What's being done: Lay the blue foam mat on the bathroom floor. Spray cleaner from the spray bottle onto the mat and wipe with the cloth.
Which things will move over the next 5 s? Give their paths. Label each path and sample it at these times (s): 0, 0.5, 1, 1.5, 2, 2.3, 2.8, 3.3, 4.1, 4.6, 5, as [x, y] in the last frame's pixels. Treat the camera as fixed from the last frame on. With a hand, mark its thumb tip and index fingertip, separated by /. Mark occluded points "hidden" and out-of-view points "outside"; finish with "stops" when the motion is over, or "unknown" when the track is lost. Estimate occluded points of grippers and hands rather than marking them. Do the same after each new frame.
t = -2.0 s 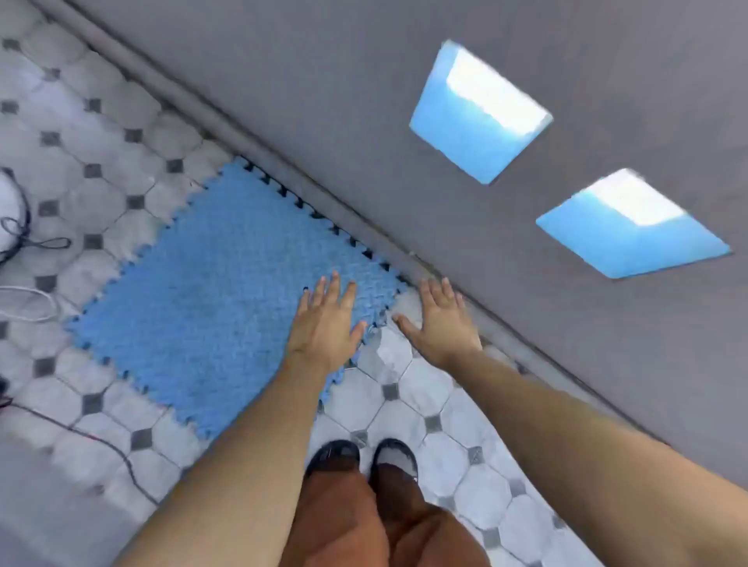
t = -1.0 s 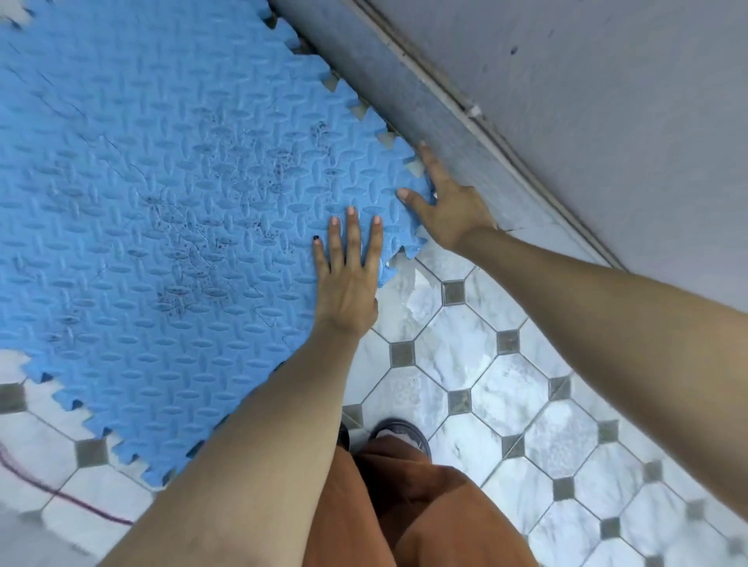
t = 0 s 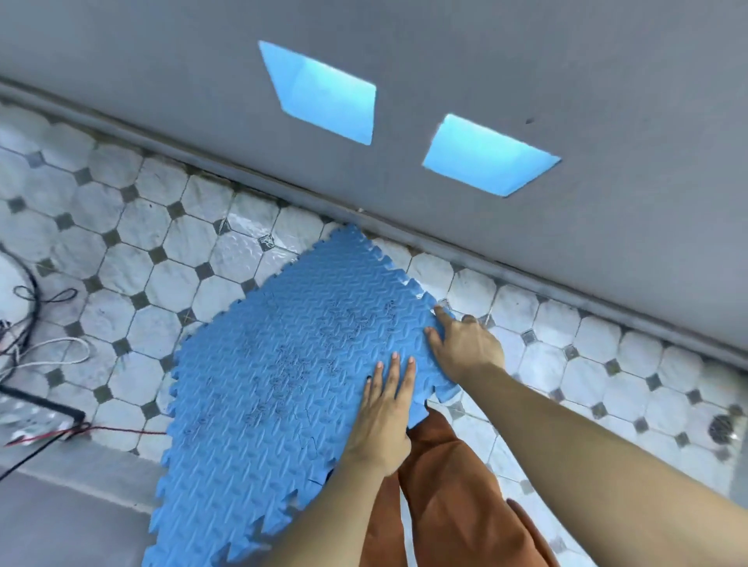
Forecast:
blue foam mat: [294, 362] [498, 385] [636, 487] [720, 542] [651, 494] [626, 467] stops
left hand: [392, 416]/[407, 351] [619, 545]/[712, 512] outside outside [639, 457]/[663, 434] [583, 430]/[613, 411] [625, 460]/[670, 448] outside outside outside outside
right hand: [429, 322]/[438, 300] [726, 516]/[726, 503] outside outside outside [561, 537]/outside [607, 560]/outside outside unknown

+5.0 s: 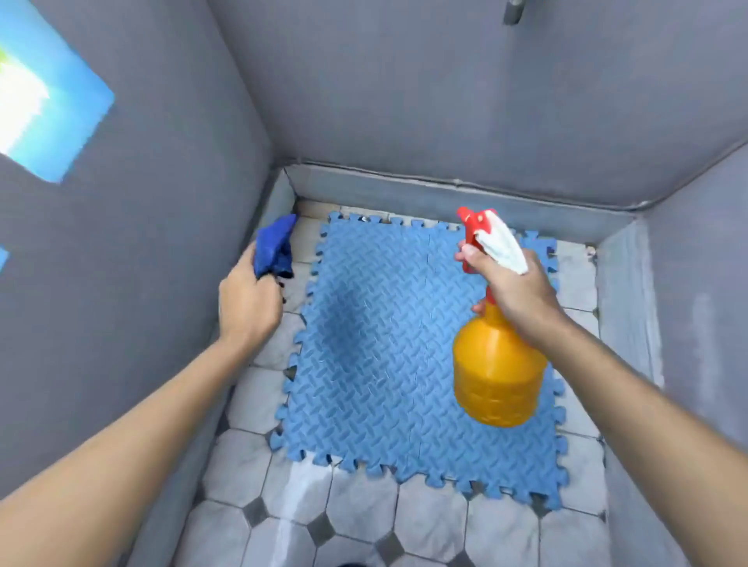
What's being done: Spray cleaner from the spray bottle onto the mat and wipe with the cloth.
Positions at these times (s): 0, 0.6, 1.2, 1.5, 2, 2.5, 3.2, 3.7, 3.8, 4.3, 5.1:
orange spray bottle: [499, 351] [455, 384] [496, 409] [514, 417] [500, 481] [518, 533] [551, 520] [529, 488] [526, 480] [534, 478] [534, 475]
dark blue cloth: [276, 246] [311, 369] [309, 371] [310, 373] [308, 365] [311, 367] [310, 372] [311, 372] [310, 373] [312, 374] [335, 373]
left hand: [260, 279]/[276, 256] [334, 384]/[320, 342] [336, 375]/[318, 343] [335, 374]/[318, 343] [331, 359]/[318, 336] [336, 364]/[318, 336] [336, 368]/[315, 342] [336, 368]/[315, 342] [336, 368]/[315, 341] [335, 369]/[316, 342] [366, 378]/[346, 338]
right hand: [463, 249]/[459, 256] [402, 316]/[411, 325] [484, 331]/[486, 346] [506, 334]/[506, 355] [429, 411]/[460, 425] [449, 455]/[472, 466] [536, 429]/[534, 447] [503, 402]/[519, 423] [503, 397]/[517, 417] [515, 392]/[526, 407] [534, 389]/[538, 409]

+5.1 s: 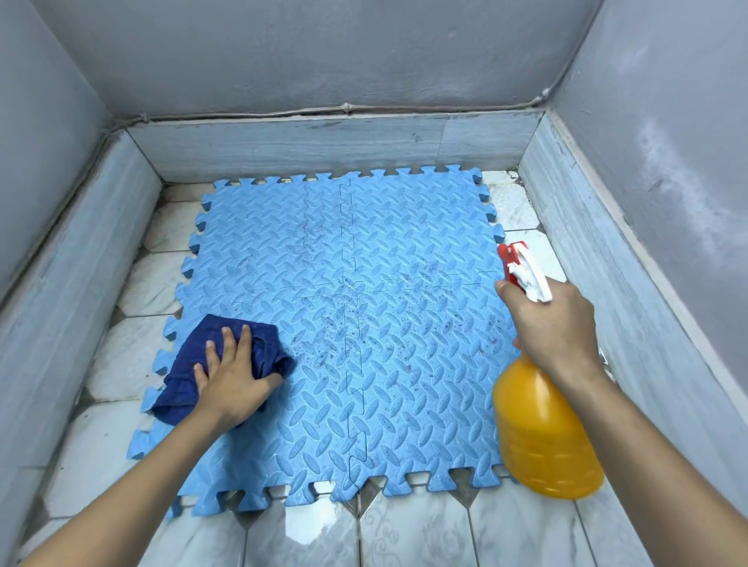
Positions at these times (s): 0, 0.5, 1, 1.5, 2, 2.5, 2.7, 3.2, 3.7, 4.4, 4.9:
orange spray bottle: [545, 409] [612, 429] [644, 413] [651, 436] [671, 492] [651, 494] stops
dark blue cloth: [222, 365] [236, 369] [236, 369] [236, 369] [236, 369] [236, 369] [236, 369] [214, 360] [324, 247] [260, 216] [328, 208]
left hand: [280, 371]/[242, 322] [422, 325]/[382, 262] [568, 343]/[547, 276] [520, 336]/[498, 270] [517, 341]/[493, 276] [529, 320]/[502, 248] [473, 284]/[443, 217] [272, 369]/[235, 325] [357, 252]/[352, 226] [288, 209]/[272, 193] [356, 205]/[350, 186]
right hand: [501, 277]/[516, 308] [657, 312]/[635, 322] outside/[728, 367] [737, 396]/[726, 395] outside outside [697, 253]/outside [380, 282]/[387, 251] [387, 274]/[390, 244] [387, 271]/[392, 244] [402, 265]/[396, 247]

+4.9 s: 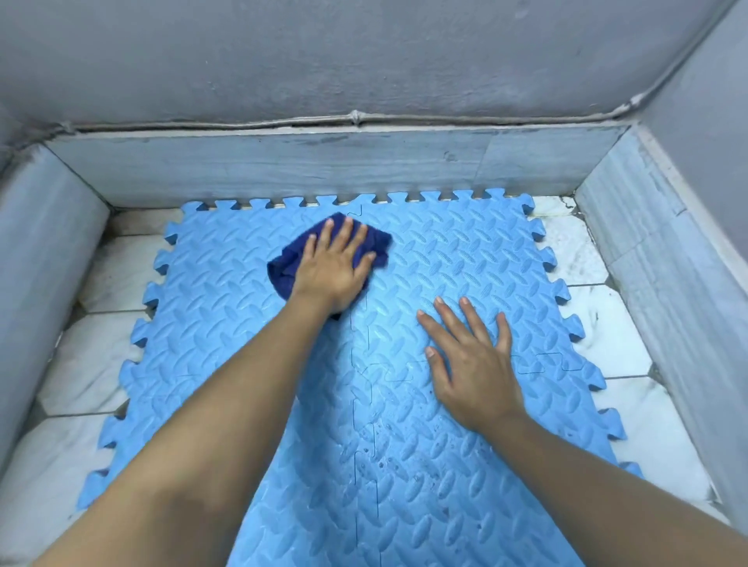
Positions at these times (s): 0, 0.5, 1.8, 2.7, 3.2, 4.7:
dark blue cloth: [330, 260] [333, 425] [467, 313] [346, 559] outside [233, 426]
left hand: [368, 252]/[359, 221] [378, 443]/[372, 384] [504, 327]/[495, 286] outside/[389, 495] outside/[410, 559] [285, 383]/[258, 348]
right hand: [432, 347]/[422, 314] [527, 358]/[515, 318] [564, 360]/[566, 323] [504, 396]/[535, 357] [547, 521]/[562, 453] [593, 505]/[572, 441]

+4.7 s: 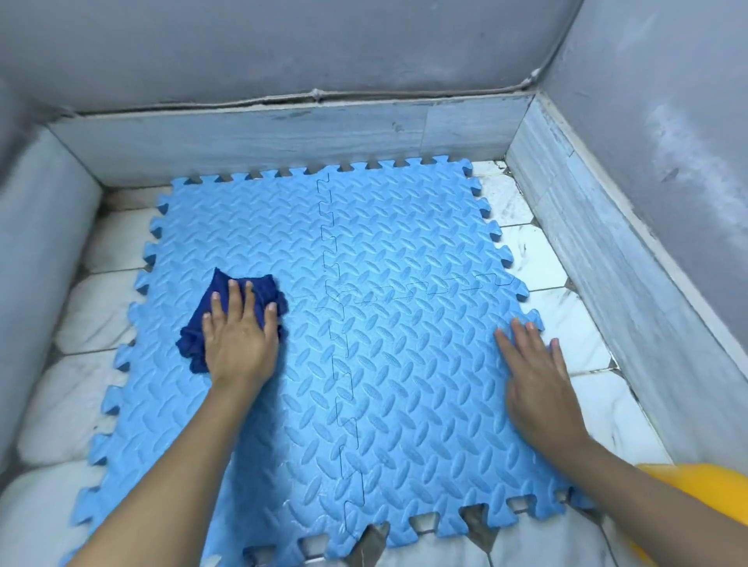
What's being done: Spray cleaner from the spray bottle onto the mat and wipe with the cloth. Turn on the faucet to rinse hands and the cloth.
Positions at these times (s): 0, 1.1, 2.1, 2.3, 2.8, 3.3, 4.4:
dark blue cloth: [231, 319] [237, 301] hidden hidden hidden hidden hidden
left hand: [271, 305]/[246, 283] [310, 324]/[273, 278] outside outside outside outside [232, 86]/[172, 18]
right hand: [519, 373]/[504, 335] [392, 307]/[401, 269] outside outside outside outside outside

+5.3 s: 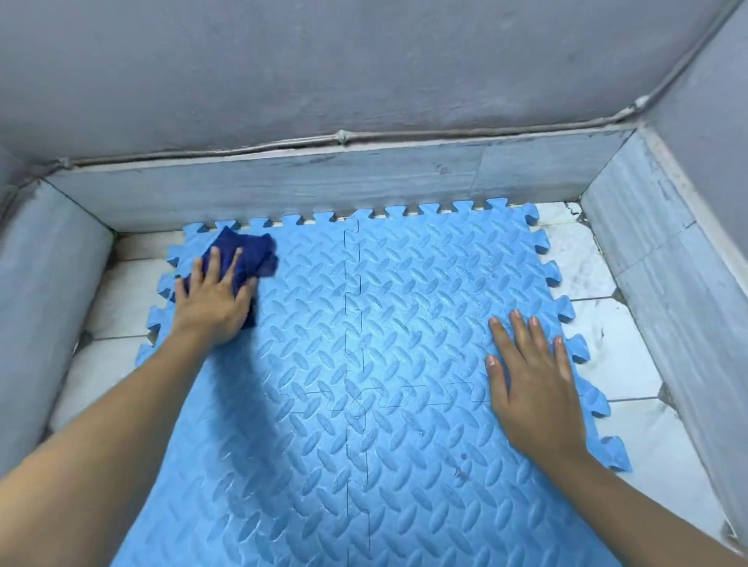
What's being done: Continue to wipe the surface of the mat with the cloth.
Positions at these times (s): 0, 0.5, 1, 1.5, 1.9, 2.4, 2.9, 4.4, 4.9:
dark blue cloth: [230, 269] [437, 242] [233, 503] [316, 512] [513, 437] outside outside [347, 482] [313, 457]
left hand: [252, 279]/[235, 255] [469, 249]/[463, 222] [254, 523]/[267, 461] [337, 455]/[339, 398] [524, 430]/[538, 384] outside outside/[248, 564] [363, 474]/[383, 418] [333, 464]/[339, 405]
right hand: [496, 359]/[498, 321] [512, 358]/[506, 323] [516, 362]/[518, 321] [599, 500]/[599, 446] [596, 485]/[592, 431] [602, 486]/[595, 431] [573, 482]/[592, 434] [490, 416]/[503, 378] [443, 403]/[464, 355]

